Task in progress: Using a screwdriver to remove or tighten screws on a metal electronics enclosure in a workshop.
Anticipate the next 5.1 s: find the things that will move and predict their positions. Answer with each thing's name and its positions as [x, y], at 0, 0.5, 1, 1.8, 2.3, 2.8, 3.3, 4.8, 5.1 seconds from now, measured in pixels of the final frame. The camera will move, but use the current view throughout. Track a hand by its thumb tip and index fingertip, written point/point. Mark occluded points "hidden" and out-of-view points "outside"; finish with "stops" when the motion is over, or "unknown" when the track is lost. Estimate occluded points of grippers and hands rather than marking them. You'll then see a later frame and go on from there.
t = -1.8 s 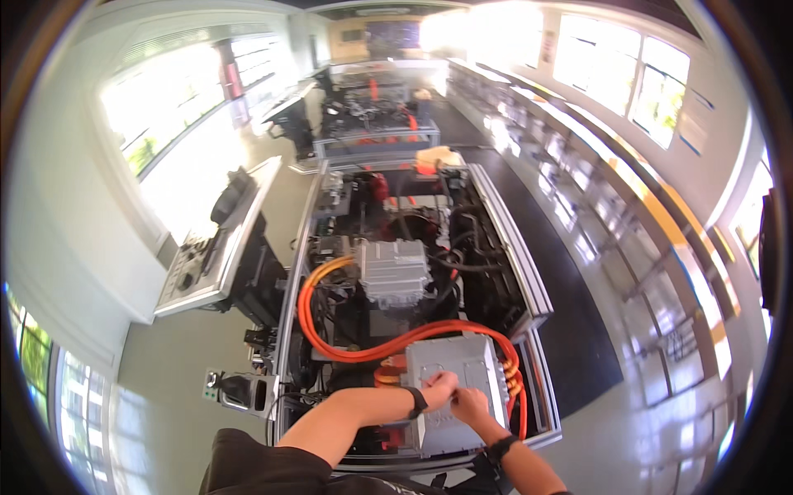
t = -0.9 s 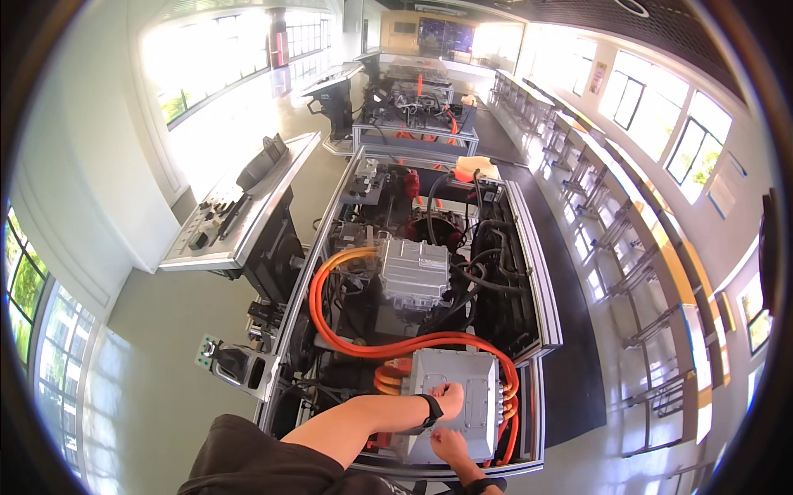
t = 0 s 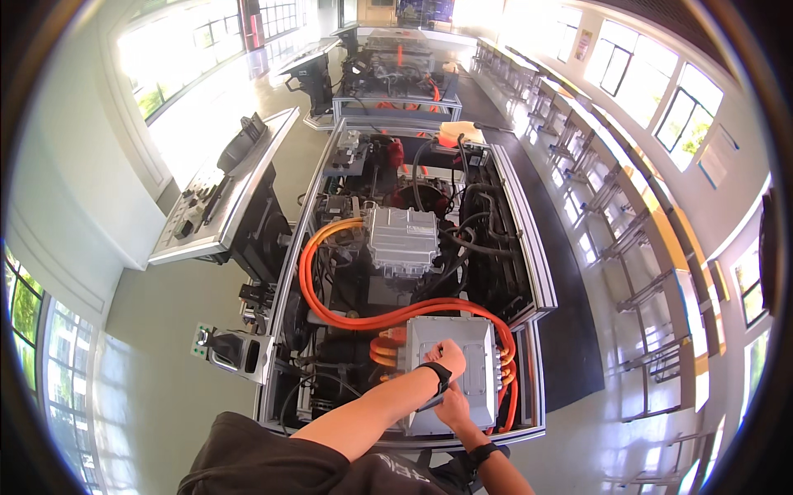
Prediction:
right hand: [439, 399]/[438, 396] [456, 384]/[456, 379] [449, 398]/[445, 374] [456, 389]/[449, 364] [458, 385]/[452, 362] [454, 393]/[443, 366] [460, 388]/[450, 363] [463, 389]/[459, 358] [464, 388]/[460, 356]

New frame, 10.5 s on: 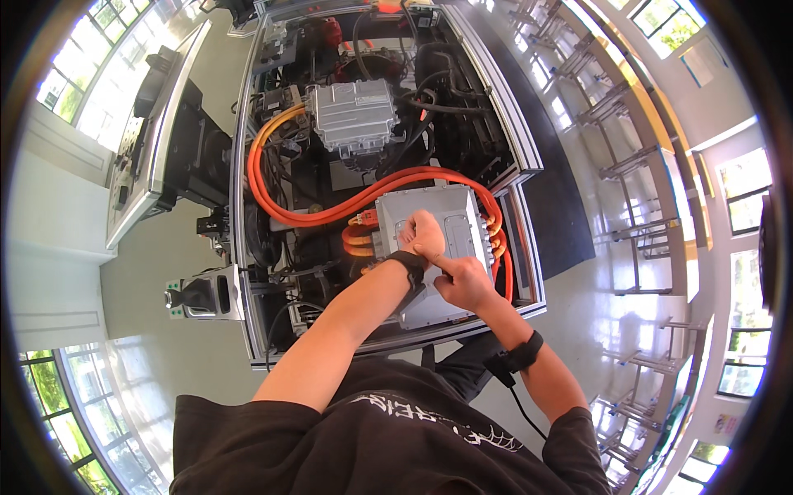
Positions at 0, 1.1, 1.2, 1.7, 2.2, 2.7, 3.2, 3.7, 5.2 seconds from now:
right hand: [441, 279]/[420, 252] [450, 267]/[433, 238] [450, 266]/[434, 236] [446, 269]/[431, 237] [443, 265]/[430, 239] [447, 260]/[430, 239] [445, 263]/[433, 236] [445, 276]/[438, 245] [437, 269]/[433, 241]

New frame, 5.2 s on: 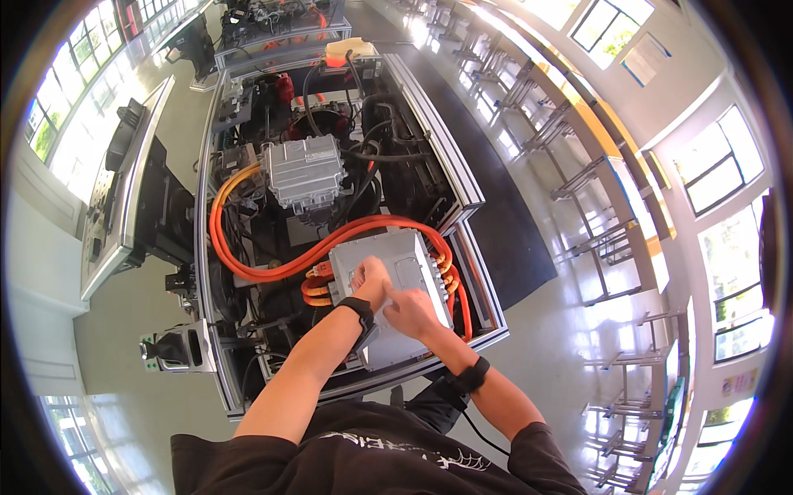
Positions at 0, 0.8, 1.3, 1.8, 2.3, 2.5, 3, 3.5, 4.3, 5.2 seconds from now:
green and black screwdriver: hidden hidden hidden [387, 271] [368, 277] [363, 281] [360, 281] [359, 283] [370, 289] [373, 287]
left hand: [362, 289]/[359, 289] [362, 289]/[361, 289] [365, 290]/[362, 292] [373, 288]/[374, 279] [376, 290]/[375, 279] [373, 289]/[374, 277] [370, 290]/[372, 279] [368, 288]/[373, 278] [318, 347]/[321, 346] [290, 387]/[296, 386]
right hand: [388, 309]/[382, 284] [392, 310]/[372, 289] [397, 305]/[382, 280] [381, 284]/[382, 270] [365, 286]/[377, 282] [364, 287]/[373, 283] [368, 291]/[365, 283] [370, 288]/[364, 284] [380, 287]/[380, 282] [369, 284]/[384, 288]

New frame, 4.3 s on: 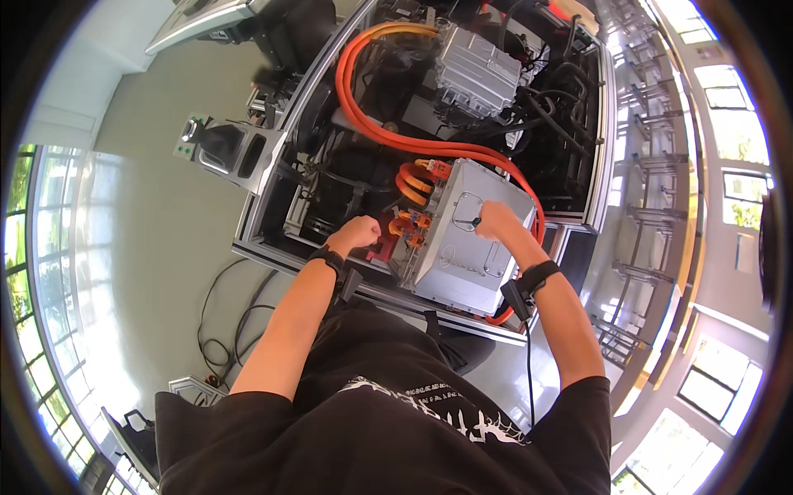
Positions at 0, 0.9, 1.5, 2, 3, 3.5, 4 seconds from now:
left hand: [373, 234]/[376, 234] [313, 249]/[319, 252] [313, 250]/[319, 250] [315, 252]/[320, 252] [316, 252]/[321, 254] [338, 235]/[342, 233] [439, 200]/[446, 198]
right hand: [484, 229]/[485, 225] [478, 220]/[486, 233] [484, 229]/[490, 230] [479, 226]/[489, 216] [483, 228]/[499, 228] [485, 230]/[482, 217] [480, 209]/[491, 212]

